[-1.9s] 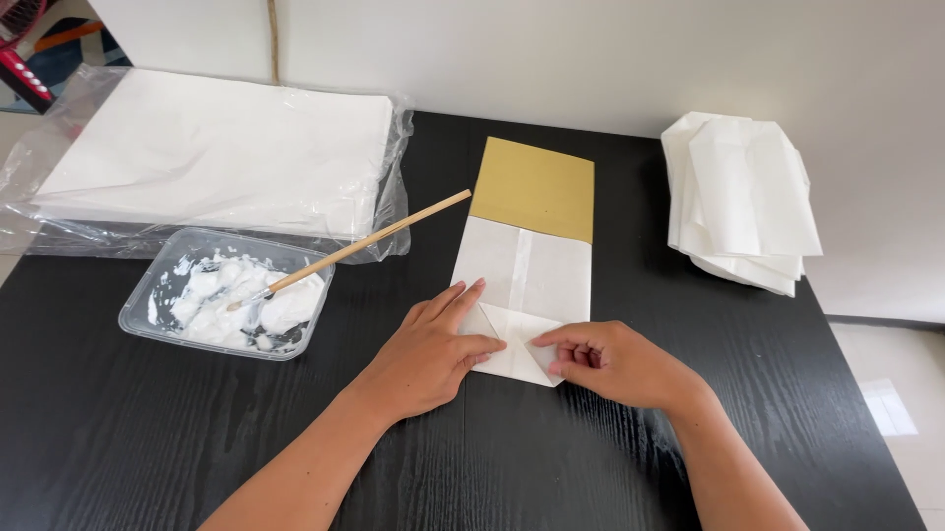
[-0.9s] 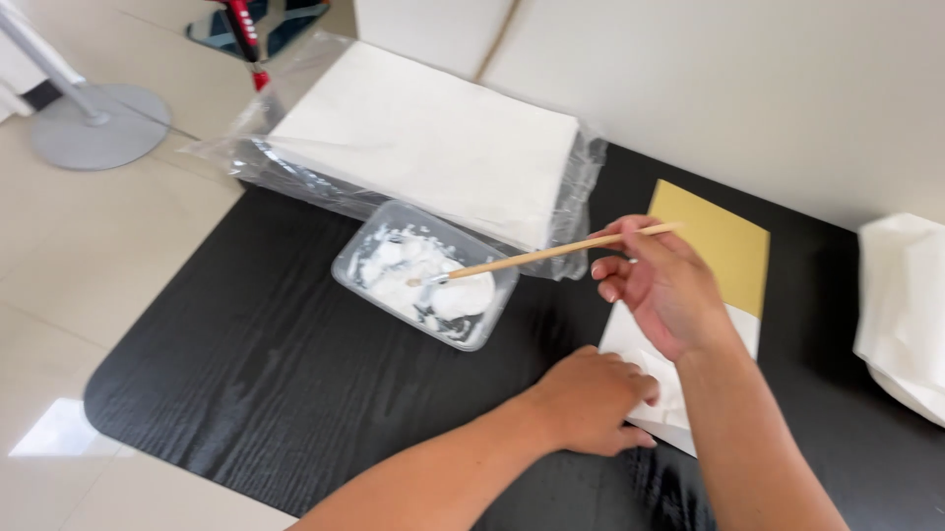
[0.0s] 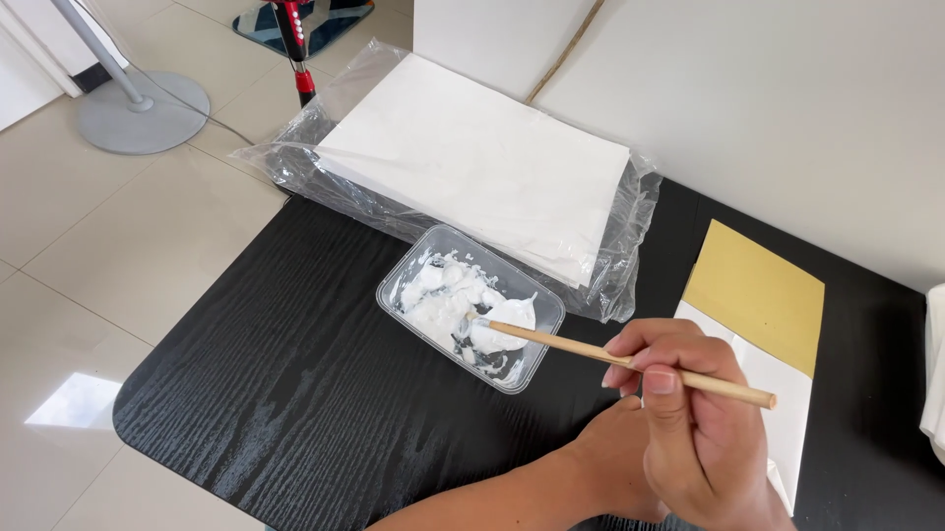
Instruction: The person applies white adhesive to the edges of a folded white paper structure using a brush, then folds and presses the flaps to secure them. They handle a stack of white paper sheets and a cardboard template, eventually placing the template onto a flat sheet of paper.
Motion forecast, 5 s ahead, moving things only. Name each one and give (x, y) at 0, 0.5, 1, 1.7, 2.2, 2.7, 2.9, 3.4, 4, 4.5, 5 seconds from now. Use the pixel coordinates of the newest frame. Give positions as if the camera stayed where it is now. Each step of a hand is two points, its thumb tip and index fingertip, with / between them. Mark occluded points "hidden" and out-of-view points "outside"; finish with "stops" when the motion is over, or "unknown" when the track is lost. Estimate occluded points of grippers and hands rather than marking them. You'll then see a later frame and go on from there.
wooden-handled glue brush: (613, 357) (619, 378) (775, 360) (939, 491) outside outside outside outside outside outside outside
folded white paper bag: (768, 395) (765, 383) (714, 411) (732, 423) (720, 423) (715, 426) (714, 430) (700, 425) (725, 431) stops
left hand: (717, 523)/(699, 483) outside/(722, 503) (684, 504)/(686, 450) (693, 529)/(694, 494) (669, 529)/(661, 484) (663, 517)/(643, 501) outside/(654, 499) outside/(653, 487) (676, 530)/(683, 449) outside/(696, 425) (681, 529)/(704, 430)
right hand: (660, 374)/(640, 365) (666, 390)/(644, 383) (906, 355)/(863, 350) outside outside outside outside outside outside outside outside

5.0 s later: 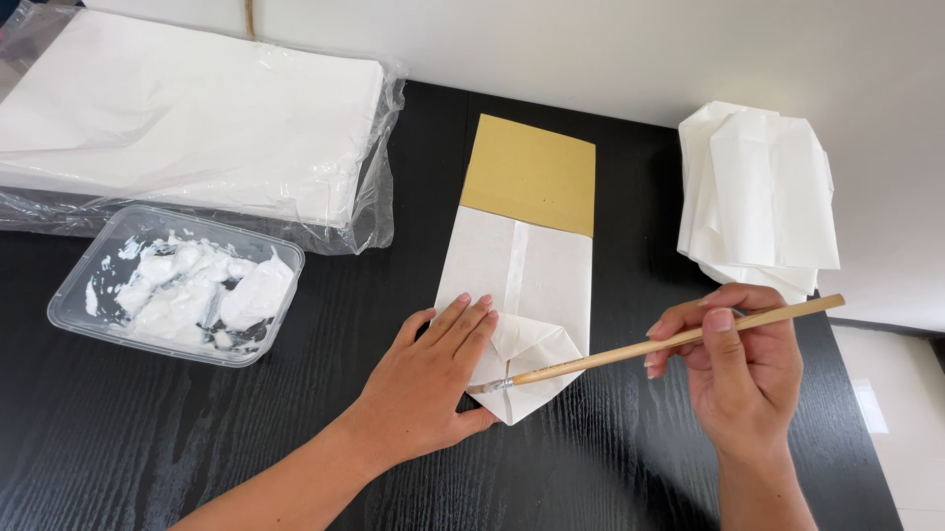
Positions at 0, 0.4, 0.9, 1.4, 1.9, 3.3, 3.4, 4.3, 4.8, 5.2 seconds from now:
wooden-handled glue brush: (656, 345) (679, 349) (670, 347) (704, 357) (703, 357) (729, 360) (729, 359) (716, 346) (701, 337) (708, 341)
right hand: (720, 314)/(707, 315) (746, 313)/(732, 313) (733, 310)/(720, 310) (779, 317)/(758, 315) (775, 319)/(755, 317) (804, 323)/(782, 320) (805, 322)/(787, 321) (786, 303)/(771, 300) (763, 292)/(750, 291) (777, 295)/(765, 294)

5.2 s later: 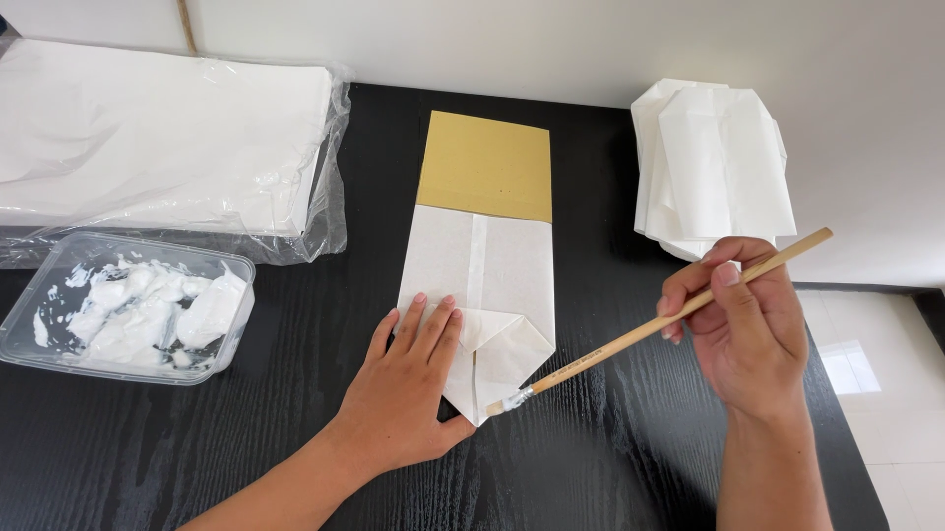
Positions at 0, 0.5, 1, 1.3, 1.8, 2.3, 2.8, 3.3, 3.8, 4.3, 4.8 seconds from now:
wooden-handled glue brush: (660, 322) (670, 312) (652, 310) (660, 306) (660, 312) (645, 325) (642, 318) (673, 305) (452, 280) (276, 263) (259, 255)
folded white paper bag: (477, 307) (477, 306) (477, 307) (477, 306) (477, 305) (478, 308) (477, 307) (478, 307) (472, 299) (492, 288) (465, 296)
left hand: (482, 419)/(458, 317) (483, 416)/(458, 316) (482, 417)/(458, 317) (481, 415)/(458, 317) (481, 417)/(459, 317) (481, 417)/(459, 317) (484, 417)/(458, 317) (480, 414)/(457, 315) (483, 412)/(455, 312) (482, 408)/(461, 317) (465, 385)/(450, 317)
right hand: (721, 270)/(710, 270) (721, 265)/(713, 268) (698, 252)/(700, 265) (706, 249)/(707, 262) (707, 258)/(708, 268) (700, 263)/(700, 273) (691, 258)/(690, 269) (724, 246)/(727, 256) (544, 258)/(515, 263) (314, 234)/(316, 235) (519, 388)/(517, 352)

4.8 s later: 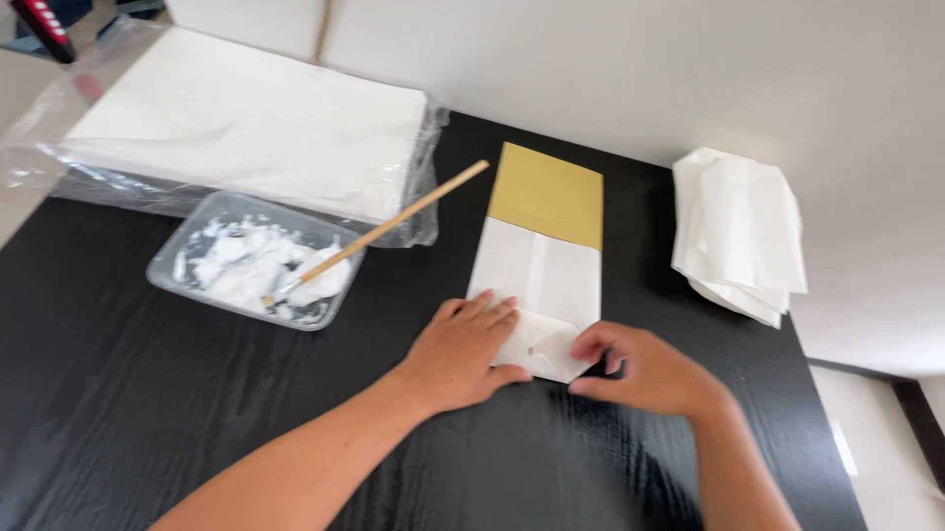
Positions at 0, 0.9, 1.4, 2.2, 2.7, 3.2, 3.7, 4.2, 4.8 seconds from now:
folded white paper bag: (534, 298) (543, 297) (545, 303) (542, 297) (543, 298) (543, 298) (541, 300) (539, 312) (533, 332)
yellow-brown cardboard template: (548, 199) (548, 199) (548, 199) (548, 199) (548, 199) (548, 199) (548, 199) (548, 199) (535, 215)
left hand: (527, 375)/(514, 316) (521, 349)/(523, 310) (520, 351)/(525, 325) (520, 354)/(527, 310) (516, 333)/(522, 309) (510, 365)/(515, 300) (501, 359)/(521, 298) (511, 367)/(523, 338) (527, 402)/(512, 400)
right hand: (577, 382)/(574, 353) (541, 345)/(569, 364) (567, 388)/(574, 367) (534, 348)/(568, 361) (535, 335)/(568, 361) (545, 343)/(575, 328) (566, 358)/(569, 338) (572, 374)/(567, 362) (556, 402)/(554, 370)

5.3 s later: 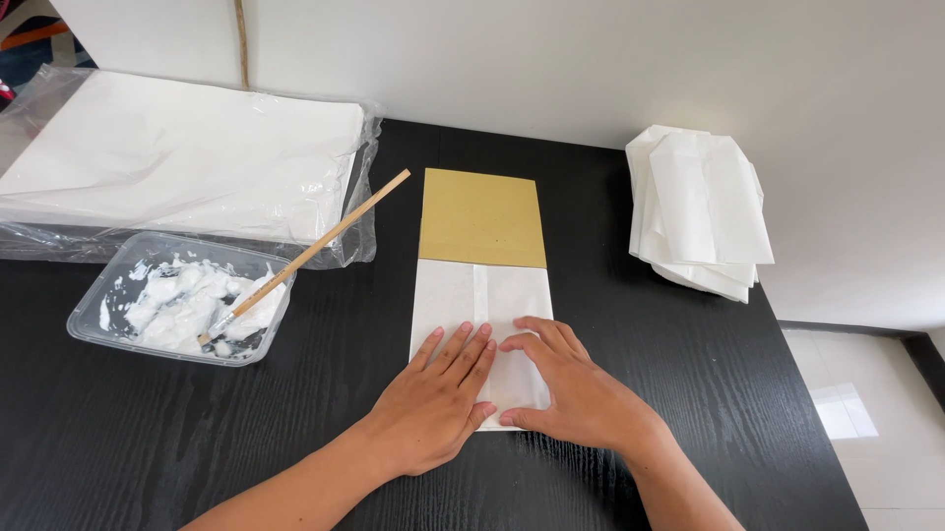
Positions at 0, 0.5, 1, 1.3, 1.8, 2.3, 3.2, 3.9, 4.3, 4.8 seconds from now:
folded white paper bag: (483, 339) (484, 344) (487, 337) (492, 327) (553, 257) (548, 265) (553, 279) (555, 285) (547, 272) (534, 272)
yellow-brown cardboard template: (481, 221) (481, 221) (485, 216) (514, 200) (708, 144) (733, 137) (728, 182) (715, 191) (717, 183) (695, 187)
left hand: (495, 408)/(495, 347) (498, 415)/(505, 354) (495, 486)/(506, 347) (493, 401)/(475, 311) (462, 330)/(474, 326) (463, 334)/(469, 338) (468, 338)/(469, 348) (475, 342)/(475, 357) (469, 336)/(476, 345) (454, 321)/(457, 338)
right hand: (502, 420)/(502, 352) (510, 408)/(525, 324) (489, 245)/(563, 237) (541, 224)/(541, 220) (707, 215)/(710, 197) (722, 230)/(738, 208) (772, 222)/(771, 212) (762, 221)/(757, 213) (760, 221)/(757, 214) (738, 217)/(728, 222)

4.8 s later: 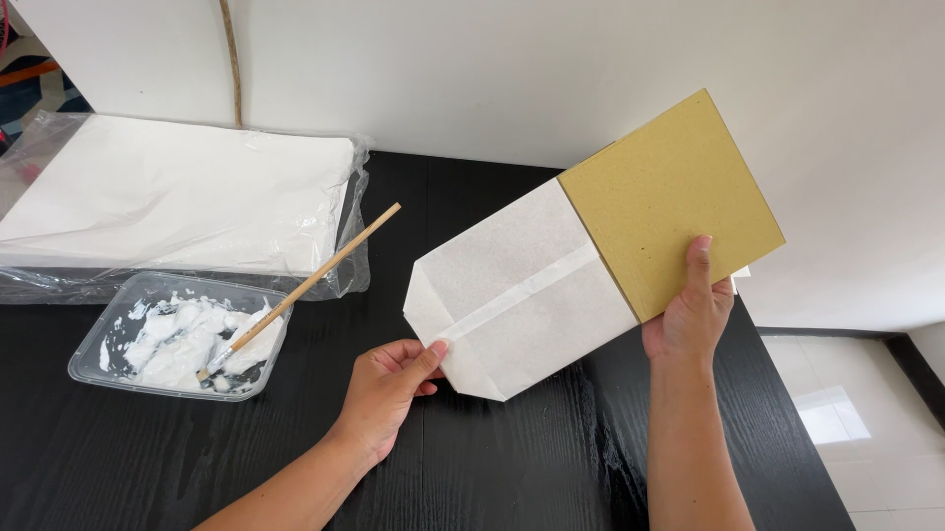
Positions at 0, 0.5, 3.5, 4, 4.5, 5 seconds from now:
folded white paper bag: (520, 294) (512, 303) hidden (548, 393) (690, 226) (701, 223)
yellow-brown cardboard template: (664, 209) (681, 237) (449, 258) stops
right hand: (706, 235)/(698, 239) (753, 242)/(748, 251) (483, 389)/(456, 336) (607, 364)/(593, 336) (730, 257)/(736, 241) (733, 275)/(775, 271)

